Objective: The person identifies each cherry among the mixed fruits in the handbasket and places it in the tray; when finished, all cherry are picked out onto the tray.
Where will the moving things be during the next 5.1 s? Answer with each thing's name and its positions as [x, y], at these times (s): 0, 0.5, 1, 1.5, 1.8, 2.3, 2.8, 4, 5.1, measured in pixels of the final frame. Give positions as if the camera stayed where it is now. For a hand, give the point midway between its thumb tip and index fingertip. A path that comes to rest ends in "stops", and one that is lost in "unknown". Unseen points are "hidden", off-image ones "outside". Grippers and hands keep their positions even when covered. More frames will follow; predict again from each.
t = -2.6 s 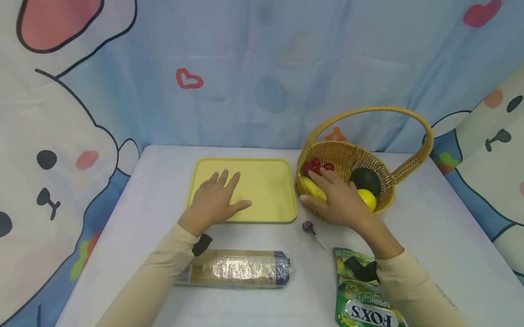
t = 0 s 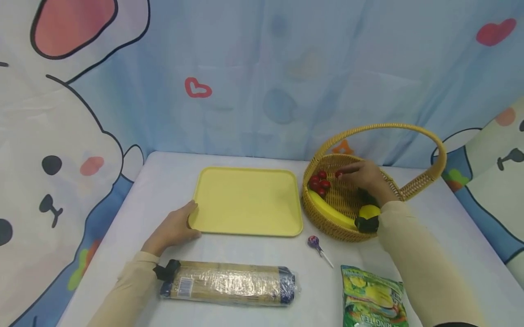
red cherry: [339, 174] [352, 173] [352, 189] [327, 212] [299, 221] [263, 219] [236, 215] [213, 212] [213, 213]
right hand: [351, 173] [363, 171] [364, 188] [339, 211] [312, 221] [276, 220] [249, 214] [227, 209] [319, 185]

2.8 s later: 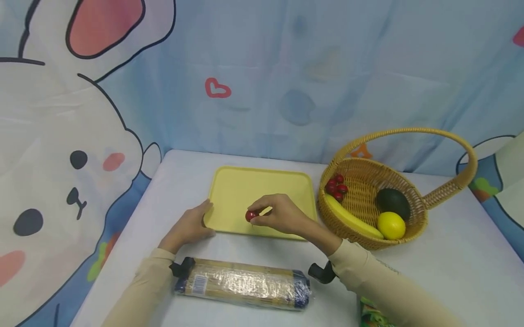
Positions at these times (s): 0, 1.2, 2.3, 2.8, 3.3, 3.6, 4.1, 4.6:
red cherry: [251, 216] [227, 211] stops
red cherry: [330, 189] [330, 189] [330, 189] [330, 189] [332, 188] [334, 188] [336, 188] [344, 190]
right hand: [264, 216] [241, 209] [337, 188] [351, 174] [343, 184] [341, 190] [347, 183] [353, 190]

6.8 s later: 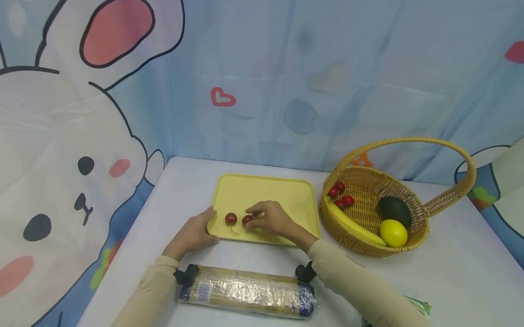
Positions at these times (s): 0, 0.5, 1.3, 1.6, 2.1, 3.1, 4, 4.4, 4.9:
red cherry: [347, 200] [347, 200] [347, 200] [347, 200] [347, 200] [355, 190] [324, 215] [282, 225] [270, 227]
right hand: [261, 217] [304, 208] [365, 179] [361, 188] [355, 197] [365, 188] [336, 213] [295, 225] [282, 226]

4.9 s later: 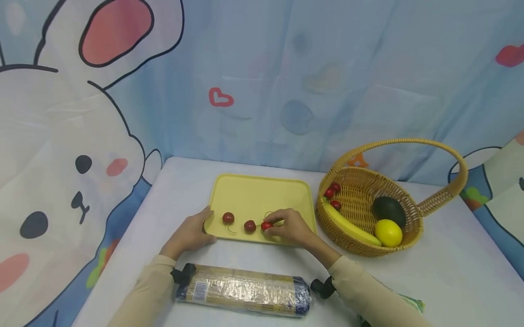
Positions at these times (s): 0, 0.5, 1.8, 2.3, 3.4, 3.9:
red cherry: [335, 188] [335, 188] [335, 188] [335, 188] [345, 184] [357, 183]
right hand: [279, 226] [279, 226] [350, 178] [352, 180] [357, 182] [367, 182]

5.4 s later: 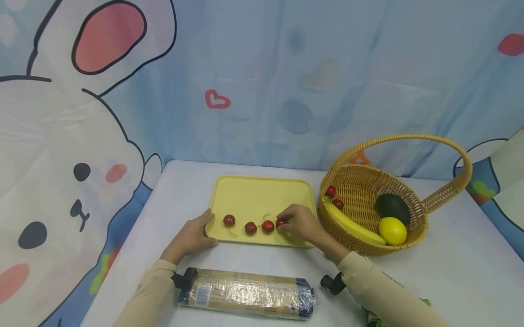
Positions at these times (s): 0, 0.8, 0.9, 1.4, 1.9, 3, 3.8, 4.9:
red cherry: [337, 204] [337, 204] [337, 204] [337, 204] [337, 204] [344, 176] [312, 217] [294, 226]
right hand: [292, 222] [342, 197] [351, 189] [353, 182] [341, 190] [355, 174] [327, 215] [312, 222]

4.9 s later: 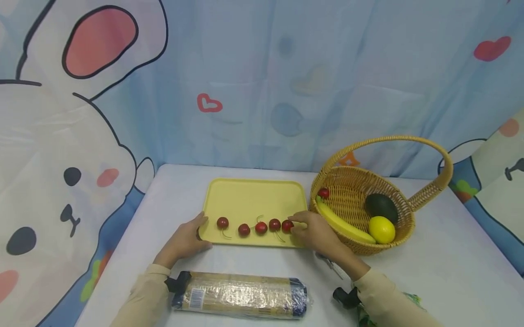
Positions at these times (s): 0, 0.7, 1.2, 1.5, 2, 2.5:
red cherry: [323, 193] [323, 193] [323, 193] [323, 193] [323, 192] [332, 185]
right hand: [305, 222] [343, 194] [348, 177] [343, 183] [334, 193] [344, 184]

